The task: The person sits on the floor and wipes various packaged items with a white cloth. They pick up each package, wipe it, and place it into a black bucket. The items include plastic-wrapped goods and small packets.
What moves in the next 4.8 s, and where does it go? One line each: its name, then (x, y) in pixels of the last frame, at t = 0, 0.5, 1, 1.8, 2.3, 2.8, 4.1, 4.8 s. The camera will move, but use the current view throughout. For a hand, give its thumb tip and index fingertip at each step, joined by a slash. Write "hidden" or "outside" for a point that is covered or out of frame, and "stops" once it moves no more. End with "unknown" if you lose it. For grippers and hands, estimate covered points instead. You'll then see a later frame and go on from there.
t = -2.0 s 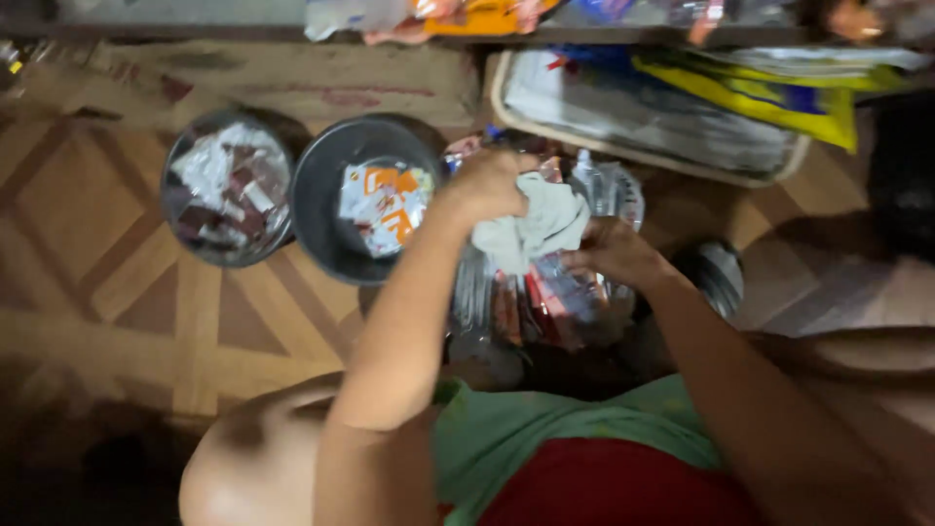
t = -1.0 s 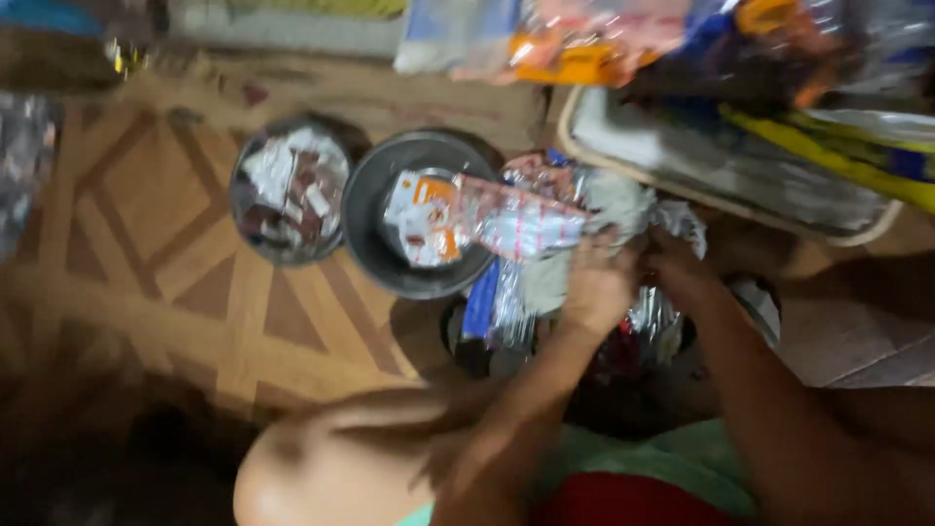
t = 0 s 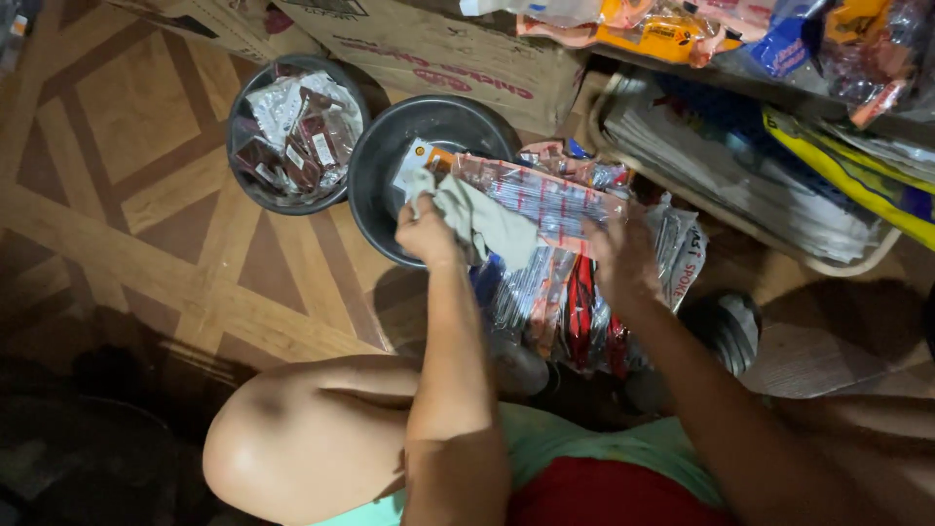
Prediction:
white cloth: (479, 219) (469, 214) (479, 199) (533, 173) (559, 189) (484, 250) outside (543, 216)
orange spoke pack with motorcycle picture: (538, 202) (533, 201) (530, 217) (596, 248) (577, 244) (543, 238) outside outside
left hand: (424, 191)/(421, 195) (416, 184)/(411, 185) (481, 206)/(462, 182) (569, 229)/(561, 203) (585, 233)/(566, 209) (493, 198)/(463, 218) outside (559, 200)/(553, 178)
right hand: (602, 243)/(586, 212) (567, 265)/(565, 223) (579, 254)/(569, 230) (644, 231)/(623, 249) (637, 234)/(609, 254) (600, 273)/(598, 260) (627, 147)/(645, 110) (719, 197)/(727, 186)

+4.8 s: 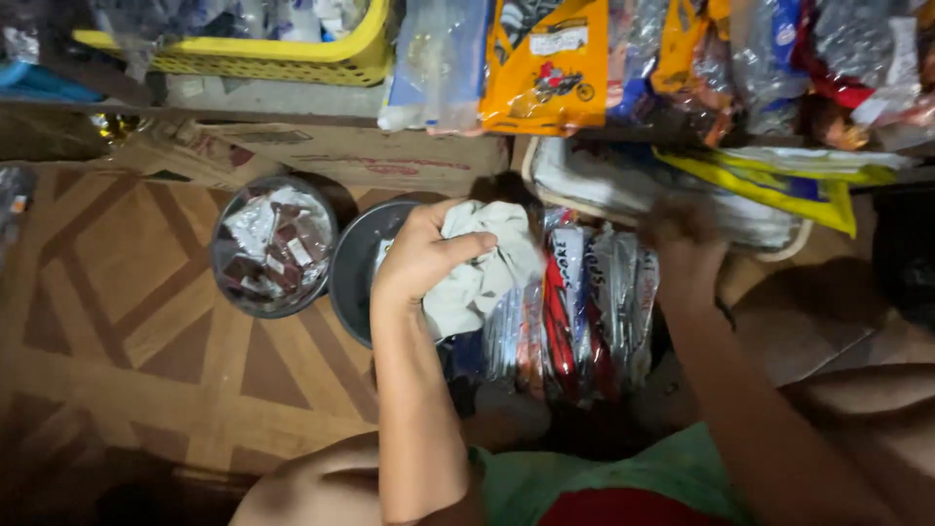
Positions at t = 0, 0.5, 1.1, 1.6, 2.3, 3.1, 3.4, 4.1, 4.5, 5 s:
white cloth: (485, 266) (541, 239) (560, 275) (476, 296) (514, 250) (477, 222) (557, 248) (499, 219) (536, 259) (549, 254)
red and white spoke pack: (596, 307) (597, 280) (594, 291) (510, 264) (547, 294) (530, 286) (496, 264) (551, 300) (518, 240) (517, 239)
left hand: (495, 249)/(487, 231) (551, 278)/(544, 239) (585, 256)/(559, 249) (489, 245)/(468, 243) (533, 259)/(510, 238) (508, 256)/(484, 230) (555, 289)/(552, 261) (536, 247)/(518, 219) (582, 290)/(572, 275) (570, 296)/(561, 263)
right hand: (654, 213)/(659, 201) (585, 297)/(619, 288) (595, 271)/(609, 276) (532, 294)/(546, 276) (581, 315)/(586, 294) (557, 338)/(565, 287) (569, 334)/(575, 288) (572, 299)/(566, 304) (578, 314)/(595, 267) (599, 256)/(577, 276)

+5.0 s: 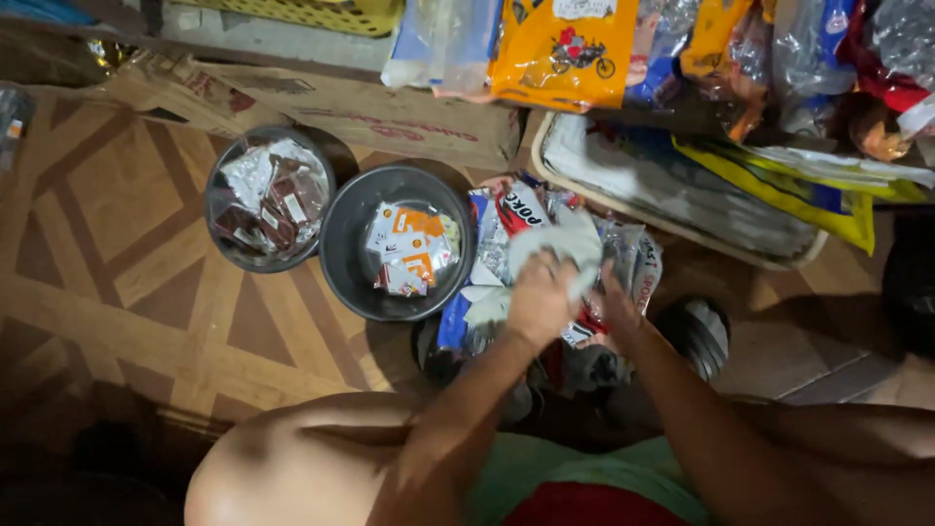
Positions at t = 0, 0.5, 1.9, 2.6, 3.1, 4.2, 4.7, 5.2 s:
white cloth: (558, 245) (513, 291) (442, 57) (439, 185) (311, 92) (572, 229) (583, 268) (572, 243)
red and white spoke pack: (529, 226) (533, 252) outside outside outside hidden hidden hidden
red and white spoke pack: (558, 308) (558, 308) (557, 280) (553, 277) (561, 277) (589, 304) (561, 225) (575, 289)
left hand: (578, 289)/(570, 255) (524, 257)/(508, 266) outside (427, 34)/outside (395, 35)/outside (582, 255)/(567, 207) (576, 261)/(579, 257) (566, 258)/(555, 226)
right hand: (610, 250)/(585, 270) (563, 274)/(574, 274) (556, 305)/(569, 300) (557, 312)/(574, 312) (566, 303)/(584, 295) (606, 286)/(596, 289) (610, 268)/(605, 269) (579, 285)/(582, 288)

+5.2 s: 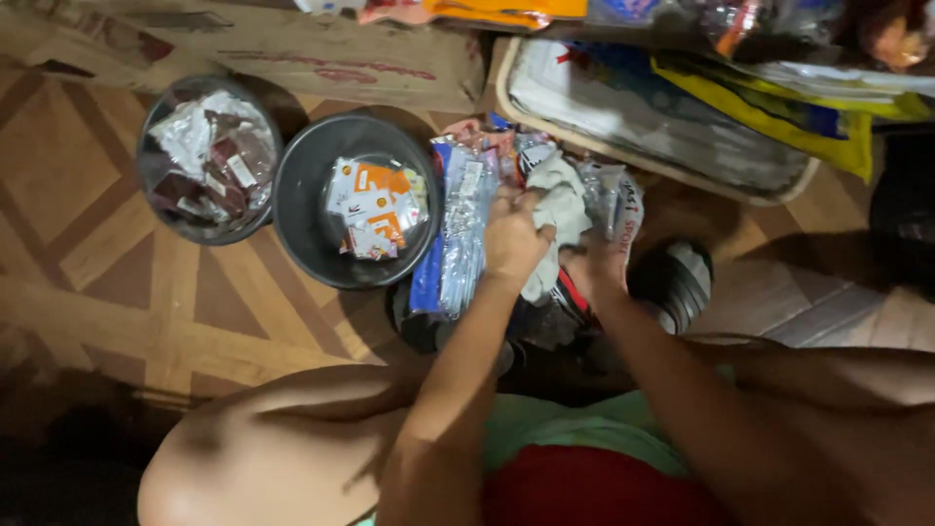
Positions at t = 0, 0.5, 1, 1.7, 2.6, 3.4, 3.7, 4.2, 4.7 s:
white cloth: (555, 212) (501, 161) (474, 253) (475, 171) (489, 317) (417, 250) (485, 267) (459, 192) (481, 292)
red and white spoke pack: (562, 263) (512, 246) (520, 206) (533, 240) (556, 230) (553, 0) outside hidden hidden
clear orange-edged spoke pack: (493, 275) (493, 275) (493, 275) (493, 275) (493, 275) (493, 275) (493, 275) (493, 275) (521, 235)
left hand: (550, 228)/(537, 194) (509, 192)/(515, 163) (541, 268)/(540, 263) (476, 199)/(464, 177) (516, 282)/(520, 279) (442, 216)/(445, 195) (501, 250)/(497, 242) (463, 205)/(451, 177) (472, 316)/(471, 309)
right hand: (565, 254)/(569, 257) (508, 304)/(493, 294) (582, 242)/(570, 243) (534, 280)/(554, 280) (533, 316)/(532, 294) outside/(526, 6) outside (532, 189)/(542, 174) (521, 321)/(526, 314)

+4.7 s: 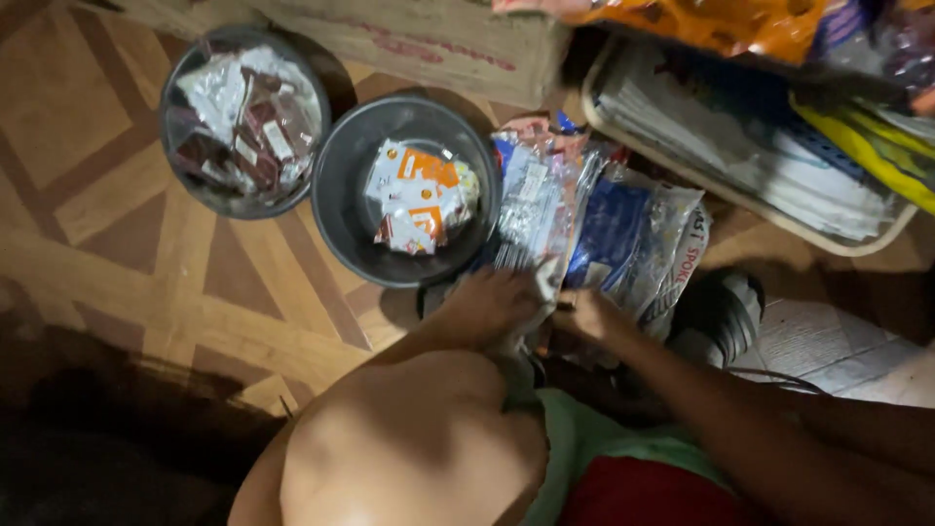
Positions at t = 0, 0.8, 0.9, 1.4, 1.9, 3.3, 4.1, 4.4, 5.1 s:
white cloth: (538, 292) (532, 303) (535, 286) (510, 250) (520, 252) (589, 241) (581, 251) (571, 265) (461, 282)
red and white spoke pack: hidden hidden hidden (532, 185) (544, 193) (657, 232) (575, 216) (614, 257) (572, 247)
left hand: (524, 316)/(525, 309) (510, 308)/(520, 296) (518, 302)/(523, 283) (480, 251)/(467, 241) (498, 255)/(481, 246) (610, 199)/(591, 176) (663, 262)/(664, 243) (600, 216)/(587, 222) (488, 280)/(482, 251)
right hand: (551, 321)/(555, 314) (588, 292)/(606, 280) (585, 301)/(603, 303) (556, 299)/(559, 302) (555, 311)/(559, 318) (668, 246)/(676, 247) (655, 289)/(699, 214) (625, 310)/(641, 240) (577, 311)/(592, 272)

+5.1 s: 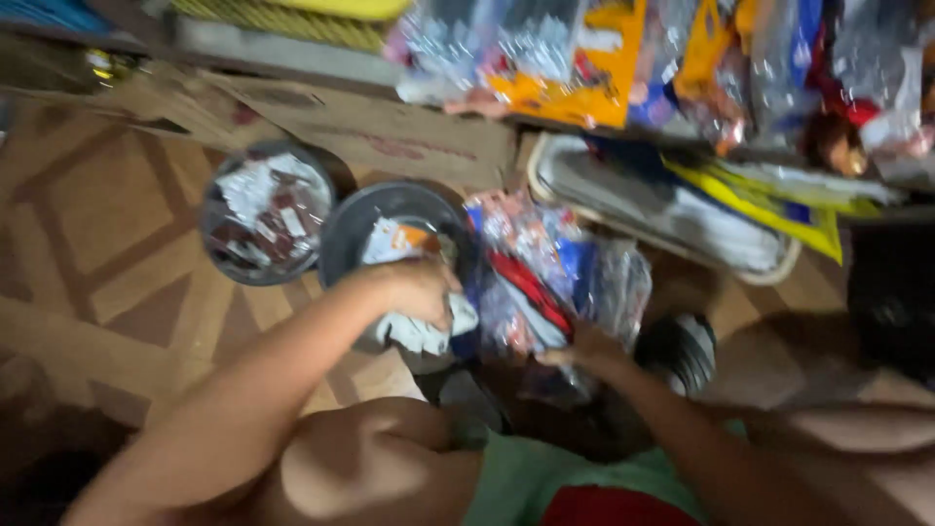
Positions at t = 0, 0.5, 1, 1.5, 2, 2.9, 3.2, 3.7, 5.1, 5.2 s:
white cloth: (431, 327) (410, 331) (480, 298) (477, 294) (473, 280) (491, 289) (503, 207) (569, 249) (500, 312) (501, 307)
red and white spoke pack: (529, 297) (512, 189) (481, 7) (458, 65) (496, 38) stops
clear orange-edged spoke pack: (529, 248) (529, 248) (529, 248) (529, 248) (529, 248) (584, 267) (599, 262) (650, 193) hidden hidden
left hand: (453, 324)/(451, 302) (426, 336)/(423, 320) (497, 290)/(498, 272) (503, 279)/(502, 264) (484, 277)/(493, 260) (490, 281)/(497, 259) (499, 201)/(493, 164) (582, 333)/(610, 329) (575, 261)/(584, 244) (575, 260)/(582, 242)
right hand: (543, 357)/(560, 324) (507, 308)/(535, 282) (459, 10)/(473, 5) (480, 25)/outside (586, 332)/(603, 320) (545, 317)/(542, 322) (572, 339)/(565, 319) (573, 345)/(565, 316) (583, 342)/(577, 308) (575, 342)/(572, 307)

